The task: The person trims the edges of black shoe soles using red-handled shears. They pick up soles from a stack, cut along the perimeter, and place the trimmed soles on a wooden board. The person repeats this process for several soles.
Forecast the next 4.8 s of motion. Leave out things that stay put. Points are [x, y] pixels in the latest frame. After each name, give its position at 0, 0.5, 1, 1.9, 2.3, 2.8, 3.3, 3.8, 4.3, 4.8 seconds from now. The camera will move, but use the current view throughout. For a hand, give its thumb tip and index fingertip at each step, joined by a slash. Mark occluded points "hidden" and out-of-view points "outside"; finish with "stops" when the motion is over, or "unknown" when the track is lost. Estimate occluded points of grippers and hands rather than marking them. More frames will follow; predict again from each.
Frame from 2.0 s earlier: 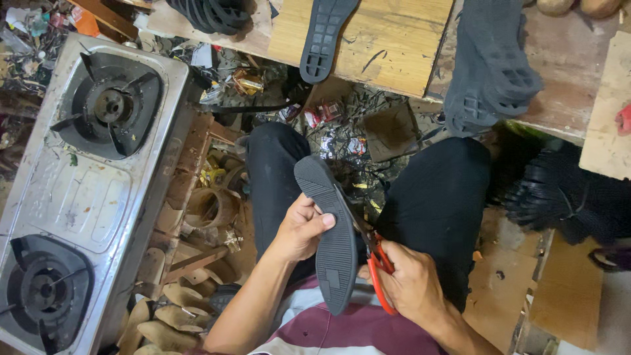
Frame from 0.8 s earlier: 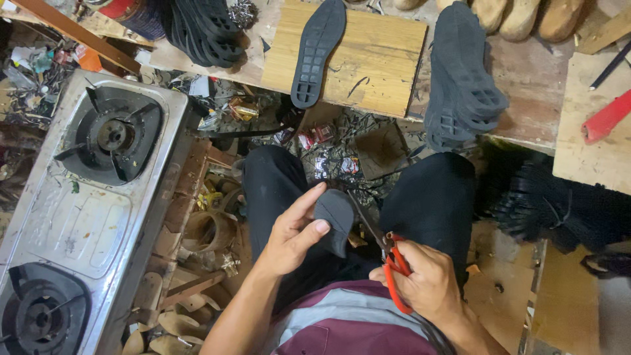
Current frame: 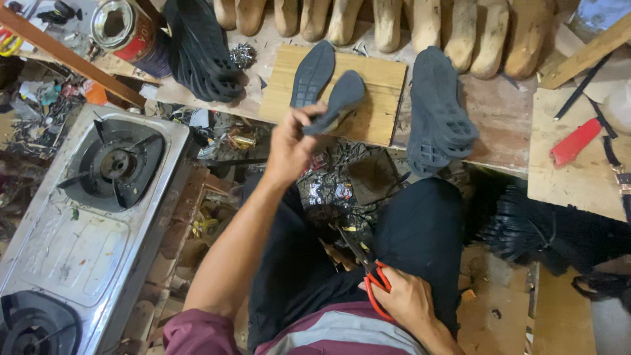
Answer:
red-handled shears: [371, 271] [368, 270] [369, 270] [368, 269] [390, 263] [379, 277] [375, 283] [375, 288] [388, 282] [365, 289]
black shoe sole: [337, 102] [352, 100] stops
black shoe sole: [441, 98] [441, 98] [441, 98] [399, 188] [313, 175] [295, 198] [316, 217] [323, 229] [334, 231] [303, 232]
left hand: [316, 131]/[308, 125] [335, 162]/[344, 127] [410, 157]/[403, 124] [377, 212]/[386, 179] [323, 220]/[321, 188] [315, 228]/[308, 197] [318, 235]/[319, 213] [327, 244]/[327, 222] [335, 248]/[334, 224] [310, 227]/[305, 208]
right hand: [363, 285]/[377, 268] [363, 282]/[374, 269] [360, 281]/[376, 272] [361, 279]/[375, 270] [380, 279]/[386, 271] [368, 306]/[380, 268] [364, 307]/[375, 292] [363, 306]/[374, 291] [370, 302]/[377, 299] [356, 314]/[369, 298]

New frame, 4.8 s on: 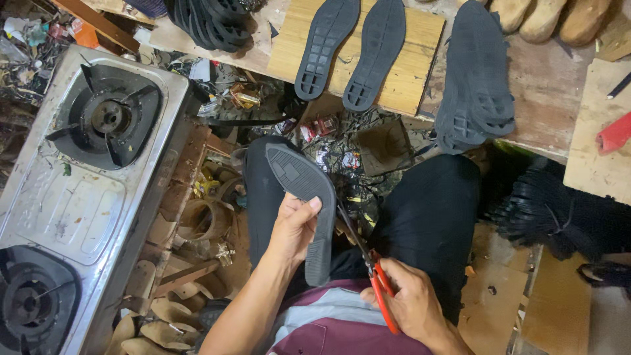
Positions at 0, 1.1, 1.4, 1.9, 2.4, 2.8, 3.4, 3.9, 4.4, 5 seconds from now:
red-handled shears: [373, 267] [379, 264] [374, 264] [380, 260] [380, 261] [383, 262] [388, 262] [390, 254] [396, 267] [412, 282]
black shoe sole: [311, 204] [325, 217] [329, 224] [334, 226] [336, 230] [336, 233] [336, 228] [336, 234] [329, 241] [328, 246]
left hand: [319, 200]/[314, 179] [328, 225]/[326, 203] [330, 233]/[329, 211] [330, 234]/[338, 214] [334, 240]/[344, 227] [334, 242]/[345, 231] [327, 226]/[334, 212] [327, 231]/[336, 219] [325, 239]/[333, 231] [323, 247]/[328, 235]
right hand: [361, 292]/[375, 276] [362, 286]/[378, 270] [353, 286]/[380, 272] [364, 287]/[384, 260] [364, 285]/[384, 264] [366, 283]/[381, 263] [372, 285]/[393, 269] [375, 285]/[390, 249] [379, 303]/[400, 262] [407, 320]/[427, 291]

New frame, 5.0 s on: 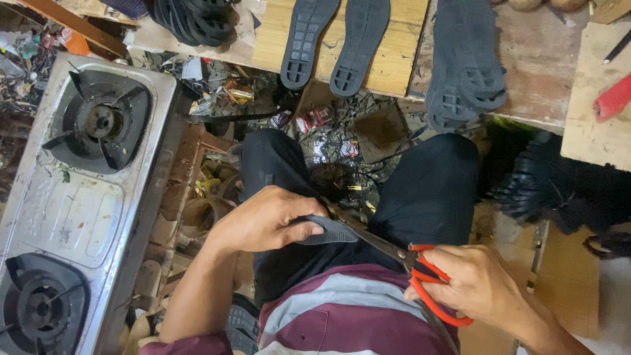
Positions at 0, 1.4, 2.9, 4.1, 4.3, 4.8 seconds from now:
red-handled shears: [411, 262] [374, 238] [382, 248] [379, 253] stops
black shoe sole: [324, 232] [290, 176] [298, 188] [315, 207] [318, 210] [321, 209]
left hand: [318, 232]/[323, 220] [294, 190]/[277, 160] [293, 199]/[296, 184] [311, 213]/[313, 189] [315, 212]/[316, 188] [319, 204]/[321, 178]
right hand: [408, 299]/[427, 270] [360, 266]/[374, 232] [370, 275]/[390, 253] [370, 281]/[381, 254] [369, 281]/[382, 262] [372, 272]/[366, 257]

